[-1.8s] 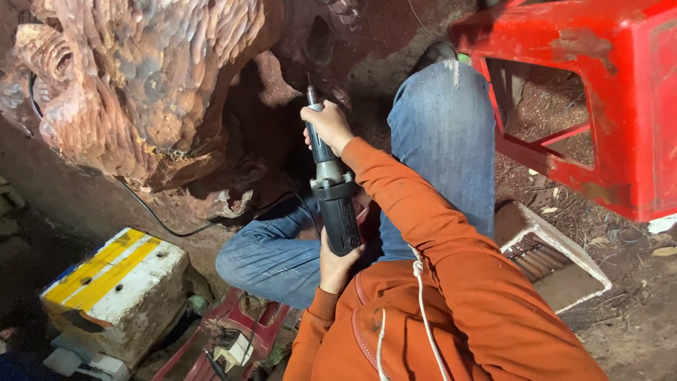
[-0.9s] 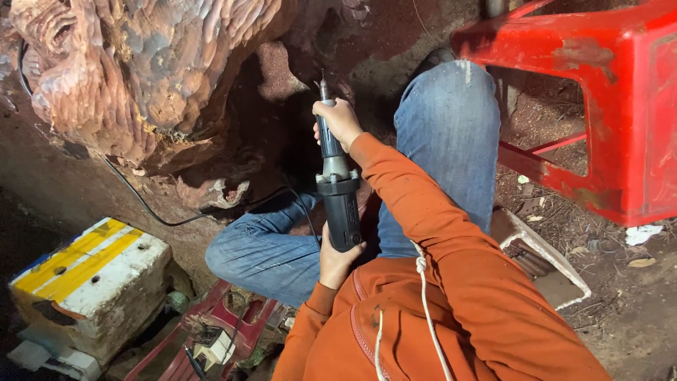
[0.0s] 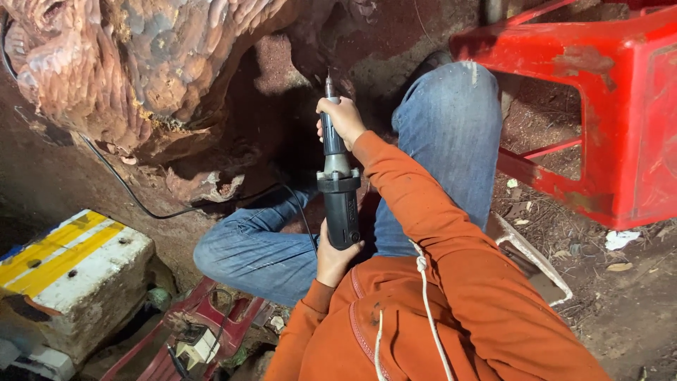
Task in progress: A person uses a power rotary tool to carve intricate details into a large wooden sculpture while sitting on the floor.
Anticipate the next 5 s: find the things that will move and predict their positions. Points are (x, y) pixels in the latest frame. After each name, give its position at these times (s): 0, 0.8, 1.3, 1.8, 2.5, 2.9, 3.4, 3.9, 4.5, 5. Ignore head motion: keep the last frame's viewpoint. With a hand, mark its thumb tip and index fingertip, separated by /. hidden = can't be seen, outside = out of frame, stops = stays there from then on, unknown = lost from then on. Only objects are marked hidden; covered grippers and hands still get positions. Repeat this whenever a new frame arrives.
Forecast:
black and silver power rotary tool: (338, 180) (341, 180) (343, 181) (345, 179) (342, 182) (346, 184) (350, 184) (351, 178) stops
right hand: (316, 108)/(322, 111) (320, 110)/(323, 113) (323, 111)/(326, 114) (327, 109)/(328, 114) (328, 111)/(333, 114) (336, 114)/(340, 119) (340, 114)/(344, 120) (336, 105)/(342, 111) (341, 102)/(346, 107) (343, 102)/(348, 107)

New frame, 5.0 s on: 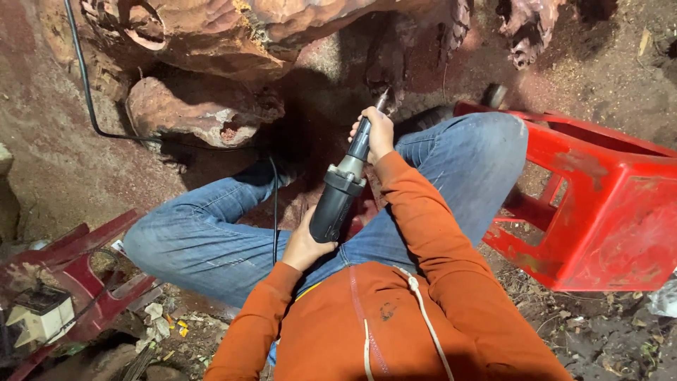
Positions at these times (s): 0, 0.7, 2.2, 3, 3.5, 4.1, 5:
black and silver power rotary tool: (346, 177) (346, 175) (328, 165) (337, 163) (331, 163) (368, 168) (362, 169)
left hand: (341, 241)/(321, 200) (337, 240)/(319, 198) (314, 222)/(300, 182) (323, 221)/(310, 182) (319, 228)/(304, 186) (372, 240)/(354, 200) (366, 239)/(348, 202)
right hand: (364, 110)/(363, 116) (371, 108)/(369, 114) (357, 101)/(360, 106) (368, 101)/(373, 104) (358, 82)/(363, 84) (375, 100)/(386, 95) (366, 103)/(377, 98)

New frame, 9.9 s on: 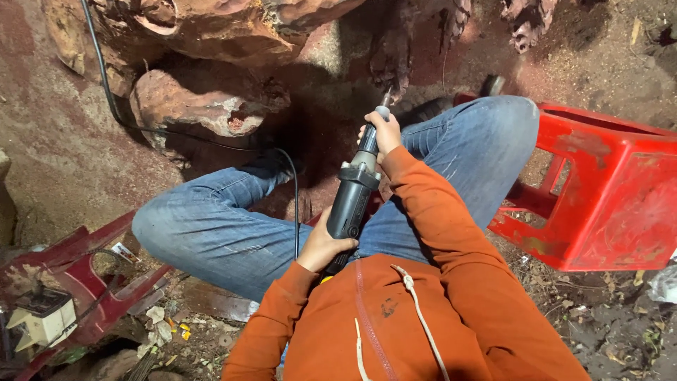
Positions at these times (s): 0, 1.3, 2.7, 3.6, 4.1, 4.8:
black and silver power rotary tool: (361, 174) (355, 179) (350, 181) (354, 158) (357, 150) (360, 148)
left hand: (365, 240)/(346, 204) (354, 245)/(335, 208) (352, 245)/(331, 210) (360, 224)/(337, 187) (360, 217)/(336, 177) (364, 213)/(339, 173)
right hand: (367, 115)/(375, 114) (366, 122)/(374, 124) (359, 127)/(366, 128) (356, 98)/(369, 94) (364, 79)/(376, 78) (374, 82)/(387, 74)

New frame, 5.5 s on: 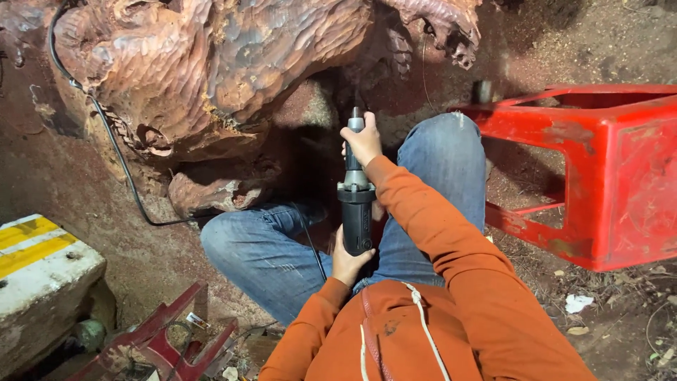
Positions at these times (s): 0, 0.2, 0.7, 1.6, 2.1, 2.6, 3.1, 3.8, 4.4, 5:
black and silver power rotary tool: (357, 190) (356, 192) (355, 190) (358, 188) (350, 191) (350, 190) (351, 191) (352, 189) (344, 192) (340, 197)
left hand: (378, 248)/(347, 217) (378, 249)/(347, 218) (378, 248)/(348, 218) (379, 243)/(348, 213) (376, 244)/(345, 217) (376, 244)/(345, 217) (377, 243)/(345, 216) (372, 245)/(341, 214) (366, 248)/(336, 220) (363, 256)/(334, 227)
right hand: (346, 132)/(358, 118) (345, 133)/(357, 119) (343, 133)/(357, 118) (344, 130)/(351, 127) (337, 133)/(347, 128) (335, 132)/(345, 129) (335, 132)/(345, 129) (337, 129)/(346, 127) (329, 134)/(339, 132) (325, 140)/(335, 139)

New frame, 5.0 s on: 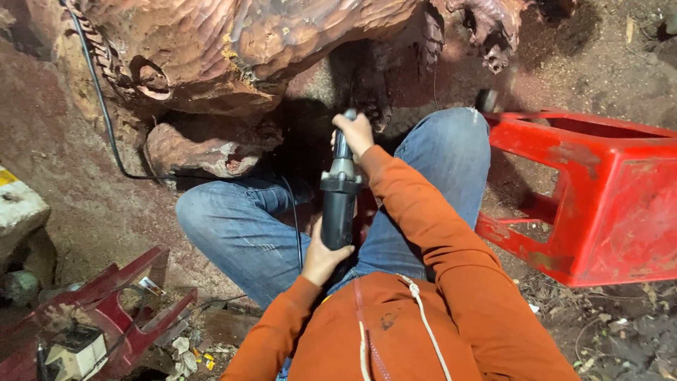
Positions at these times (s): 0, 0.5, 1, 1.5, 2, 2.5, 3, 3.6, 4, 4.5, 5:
black and silver power rotary tool: (341, 181) (322, 221) (375, 203) (421, 191) (419, 182) (421, 185) (427, 184) (418, 187) (423, 186) (415, 186) (415, 184)
left hand: (358, 244)/(329, 210) (334, 289)/(306, 253) (388, 281)/(362, 233) (466, 262)/(462, 234) (466, 248)/(464, 226) (471, 247)/(468, 225) (476, 251)/(472, 226) (464, 252)/(463, 228) (469, 253)/(466, 228) (458, 252)/(455, 228) (456, 253)/(450, 225)
right hand: (334, 119)/(343, 120) (319, 158)/(323, 162) (370, 132)/(368, 142) (379, 130)/(384, 134) (373, 131)/(386, 130) (373, 133)/(385, 137) (379, 126)/(390, 124) (376, 135)/(386, 133) (377, 131)/(386, 126) (374, 130)/(382, 123) (375, 125)/(383, 119)

